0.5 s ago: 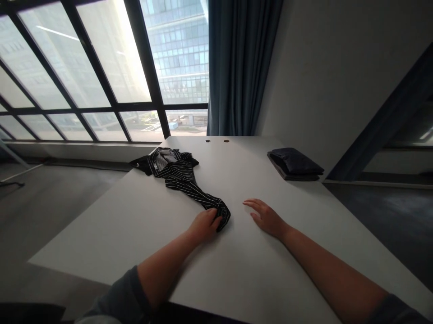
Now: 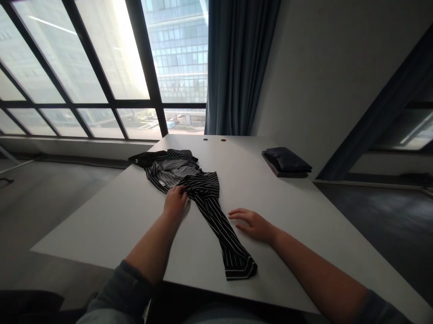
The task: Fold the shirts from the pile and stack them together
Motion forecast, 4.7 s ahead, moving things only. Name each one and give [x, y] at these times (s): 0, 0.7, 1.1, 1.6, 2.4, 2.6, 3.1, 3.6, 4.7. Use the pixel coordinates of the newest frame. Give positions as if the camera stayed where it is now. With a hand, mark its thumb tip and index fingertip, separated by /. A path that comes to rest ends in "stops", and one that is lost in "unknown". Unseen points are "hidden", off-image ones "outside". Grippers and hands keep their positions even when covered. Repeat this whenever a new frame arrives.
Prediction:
black shirt with white stripes: [191, 182] [198, 183] [203, 187] [201, 190] [200, 192] [201, 192] stops
left hand: [186, 193]/[186, 189] [204, 214]/[204, 212] [177, 195]/[174, 190] [174, 209]/[179, 204] [188, 212]/[187, 206] [194, 209]/[194, 205] [209, 213]/[208, 212] [212, 215]/[208, 219] [210, 214]/[205, 214]
right hand: [236, 225]/[228, 220] [277, 200]/[271, 199] [228, 206]/[226, 199] [224, 209]/[219, 209] [226, 217]/[220, 210] [226, 217]/[219, 218] [222, 216]/[218, 218] stops

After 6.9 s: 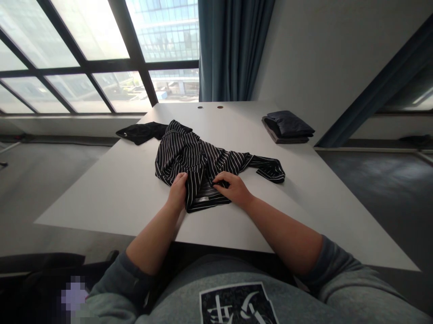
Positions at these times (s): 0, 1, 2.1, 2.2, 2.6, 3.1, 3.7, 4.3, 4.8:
left hand: [190, 173]/[188, 178] [207, 185]/[208, 185] [208, 188]/[211, 188] [209, 188]/[212, 188] [207, 185]/[211, 184] [209, 188]/[211, 188] [208, 192]/[207, 195] [207, 198]/[205, 194] [206, 187]/[199, 187]
right hand: [215, 185]/[214, 183] [214, 186]/[213, 184] [213, 185]/[213, 187] [214, 184]/[214, 187] [213, 185]/[210, 188] [211, 190]/[210, 194] [220, 186]/[216, 193] [217, 201]/[212, 203] [212, 190]/[208, 187]

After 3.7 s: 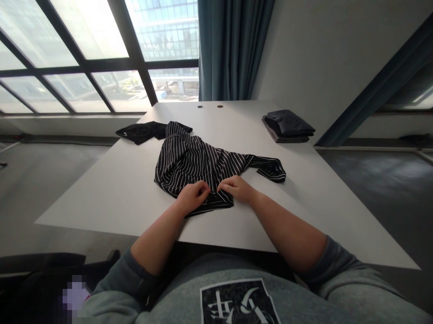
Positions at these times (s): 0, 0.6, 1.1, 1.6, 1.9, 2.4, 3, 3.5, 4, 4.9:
left hand: [209, 191]/[207, 195] [207, 198]/[205, 194] [206, 187]/[199, 186] [198, 184]/[196, 186] [197, 175]/[195, 178] [201, 175]/[198, 177] [207, 177]/[203, 176] [206, 175]/[203, 178] [205, 172]/[201, 174] [201, 171]/[197, 168]
right hand: [220, 186]/[217, 193] [218, 201]/[213, 203] [212, 189]/[209, 187] [203, 185]/[202, 183] [203, 184]/[201, 183] [208, 177]/[205, 177] stops

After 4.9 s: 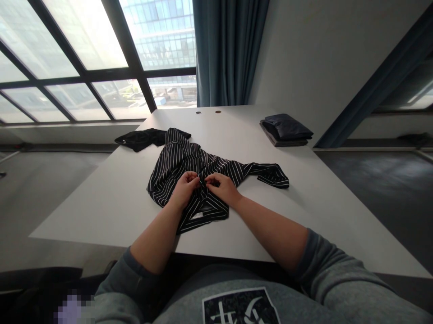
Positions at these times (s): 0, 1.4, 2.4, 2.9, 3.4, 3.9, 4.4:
left hand: [200, 178]/[196, 175] [208, 189]/[200, 186] [202, 179]/[198, 179] [205, 182]/[204, 183] stops

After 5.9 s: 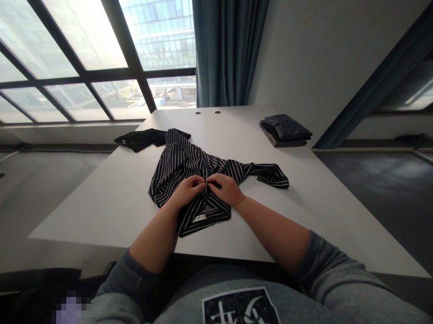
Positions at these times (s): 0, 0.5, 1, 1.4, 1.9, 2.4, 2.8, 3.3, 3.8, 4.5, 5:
left hand: [207, 185]/[205, 186] [202, 191]/[199, 195] [199, 181]/[196, 181] [196, 187]/[196, 188] [202, 192]/[197, 189] [197, 182]/[196, 185] [202, 182]/[199, 179] [203, 183]/[201, 178] [203, 181]/[202, 180] [204, 183]/[203, 183] [203, 183]/[205, 183]
right hand: [210, 183]/[206, 183] [208, 191]/[204, 187] [211, 197]/[199, 194] [211, 191]/[202, 190] [205, 190]/[204, 190] [209, 183]/[209, 184] [208, 182]/[207, 180] [208, 183]/[205, 180] [209, 183]/[205, 183] stops

